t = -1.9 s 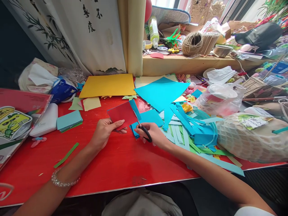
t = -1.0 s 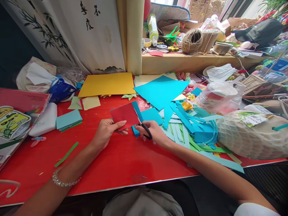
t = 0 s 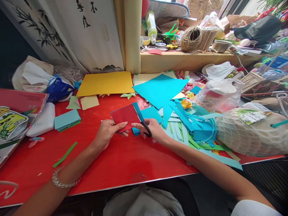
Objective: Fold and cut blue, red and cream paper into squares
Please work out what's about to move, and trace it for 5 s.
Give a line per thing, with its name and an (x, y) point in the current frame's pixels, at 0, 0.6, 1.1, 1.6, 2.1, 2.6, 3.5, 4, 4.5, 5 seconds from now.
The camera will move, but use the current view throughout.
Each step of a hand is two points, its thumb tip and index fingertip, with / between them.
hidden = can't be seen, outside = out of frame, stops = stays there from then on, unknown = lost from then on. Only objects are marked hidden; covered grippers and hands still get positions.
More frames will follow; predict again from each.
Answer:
black-handled scissors: (144, 124) (144, 124) (145, 123) (147, 123) (148, 123) (201, 110) (217, 117) (203, 111) (144, 112) (150, 107)
red paper square: (126, 117) (126, 118) (127, 118) (127, 120) (128, 121) (168, 103) (173, 102) (134, 103) (129, 115) (132, 114)
small stack of blue paper squares: (136, 112) (138, 113) (142, 111) (143, 112) (145, 111) hidden hidden hidden (110, 111) (111, 113)
left hand: (128, 123)/(128, 129) (129, 124)/(128, 130) (130, 125)/(130, 130) (131, 126)/(131, 131) (132, 127)/(132, 133) (169, 110)/(165, 112) (175, 107)/(171, 109) (137, 109)/(135, 112) (129, 119)/(128, 120) (125, 116)/(124, 121)
right hand: (133, 125)/(142, 133) (134, 124)/(142, 132) (134, 124)/(142, 131) (135, 123)/(143, 131) (135, 124)/(142, 130) (176, 107)/(176, 120) (206, 108)/(197, 111) (179, 107)/(174, 107) (137, 114)/(137, 105) (143, 113)/(141, 100)

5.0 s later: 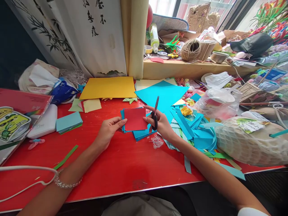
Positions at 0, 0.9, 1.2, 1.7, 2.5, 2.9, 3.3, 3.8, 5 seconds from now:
black-handled scissors: (155, 114) (165, 108) (151, 115) (151, 119) (141, 109) (146, 108) stops
red paper square: (135, 119) (146, 109) (142, 127) (144, 130) (124, 130) (122, 117) (125, 123) (128, 124) (128, 121)
small stack of blue paper squares: (123, 120) (113, 110) (117, 109) (112, 110) stops
stack of blue paper rectangles: (144, 132) (144, 132) (144, 132) (145, 129) (132, 128) (128, 111) (133, 119) (136, 120) (137, 119)
left hand: (128, 120)/(127, 126) (109, 109)/(108, 114) (119, 112)/(118, 111) (139, 131)/(134, 123) (121, 128)/(123, 118) (116, 117)/(119, 104) (124, 122)/(121, 108) (127, 124)/(124, 114) (124, 122)/(123, 108)
right hand: (146, 118)/(144, 106) (156, 109)/(155, 99) (149, 122)/(145, 114) (153, 123)/(151, 114) (147, 109)/(146, 108) (146, 119)/(142, 101) (145, 118)/(143, 117) (147, 119)/(146, 110) (146, 120)/(143, 114)

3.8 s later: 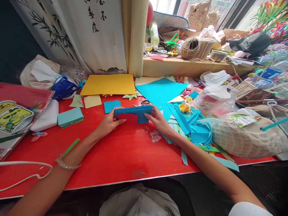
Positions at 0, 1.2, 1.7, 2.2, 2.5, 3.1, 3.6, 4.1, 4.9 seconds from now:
stack of blue paper rectangles: (135, 113) (136, 111) (140, 110) (140, 111) (141, 111) (140, 113) stops
left hand: (127, 118)/(124, 109) (123, 116)/(123, 103) (125, 117)/(127, 115) (128, 120)/(128, 115) (128, 118)/(125, 107) (127, 119)/(124, 118) (128, 120)/(125, 116) (128, 120)/(124, 118) (127, 120)/(122, 121)
right hand: (146, 113)/(144, 106) (145, 115)/(142, 109) (146, 114)/(142, 109) (146, 114)/(143, 108) (147, 114)/(143, 108) (147, 116)/(147, 119) (147, 115)/(147, 117) (147, 123)/(142, 113) (149, 116)/(143, 110)

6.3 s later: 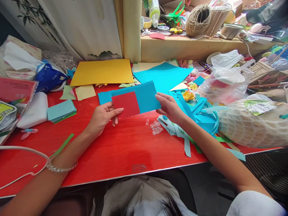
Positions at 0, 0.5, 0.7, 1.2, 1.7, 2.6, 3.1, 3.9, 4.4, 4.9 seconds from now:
red paper square: (126, 105) (130, 107) (131, 108) (131, 110) (130, 112) (124, 111) (124, 112) (125, 112) (154, 112) (148, 111)
stack of blue paper rectangles: (137, 99) (141, 100) (141, 99) (141, 100) (140, 102) (133, 105) (132, 106) (132, 107) (134, 108) (134, 109)
left hand: (124, 110)/(118, 112) (128, 114)/(123, 115) (126, 111)/(120, 95) (124, 110)/(121, 95) (123, 109)/(120, 99) (123, 112)/(118, 94) unknown
right hand: (156, 97)/(150, 100) (139, 114)/(139, 116) (140, 113)/(140, 114) (140, 113)/(136, 111) (139, 115)/(135, 115) (144, 108)/(141, 103) (145, 106)/(151, 100) (144, 108)/(150, 99) (133, 120)/(132, 120) (144, 108)/(139, 101)

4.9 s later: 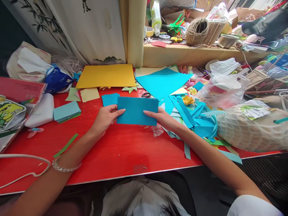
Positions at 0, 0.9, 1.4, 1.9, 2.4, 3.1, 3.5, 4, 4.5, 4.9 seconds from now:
red paper square: (149, 113) (140, 112) (152, 96) (133, 112) (133, 114) (129, 110) (129, 110) (129, 110) (129, 110) (131, 107)
stack of blue paper rectangles: (137, 111) (124, 100) (125, 100) (137, 109) (138, 110) (137, 106) (137, 106) (137, 106) (137, 107) (140, 99)
left hand: (126, 109)/(124, 111) (117, 105)/(112, 110) (117, 105)/(112, 111) (128, 114)/(128, 115) (130, 112)/(126, 117) (125, 112)/(123, 110) (123, 111)/(121, 96) (123, 111)/(122, 97) (124, 111)/(121, 104) (125, 108)/(118, 107)
right hand: (146, 111)/(142, 103) (142, 112)/(148, 102) (156, 98)/(155, 99) (139, 113)/(139, 117) (137, 113)/(139, 117) (148, 107)/(146, 103) (148, 107)/(146, 102) (147, 109)/(147, 98) (149, 107)/(146, 103) (162, 95)/(147, 99)

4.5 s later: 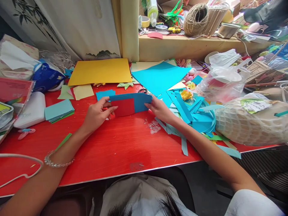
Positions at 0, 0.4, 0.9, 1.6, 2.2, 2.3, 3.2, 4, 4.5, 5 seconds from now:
black-handled scissors: (142, 91) hidden hidden hidden hidden hidden (137, 98) (161, 90) (154, 99) (154, 100)
red paper square: (123, 107) (124, 104) (127, 106) (126, 106) (126, 107) (125, 107) (107, 95) (113, 99) (119, 106) (121, 105)
stack of blue paper rectangles: (131, 103) (135, 95) (136, 97) (136, 97) (135, 97) (135, 98) (113, 85) (122, 92) (128, 100) (130, 102)
left hand: (118, 108)/(115, 101) (118, 106)/(111, 104) (125, 110)/(122, 107) (126, 111)/(124, 107) (127, 112)/(126, 108) (127, 112)/(126, 110) (109, 100)/(105, 101) (114, 104)/(113, 102) (118, 111)/(118, 109) (120, 109)/(118, 110)
right hand: (145, 103)/(141, 99) (157, 89)/(141, 94) (138, 108)/(137, 110) (138, 109)/(136, 111) (137, 110)/(135, 111) (138, 107)/(136, 109) (142, 99)/(140, 97) (152, 95)/(152, 83) (146, 104)/(148, 101) (145, 107)/(148, 102)

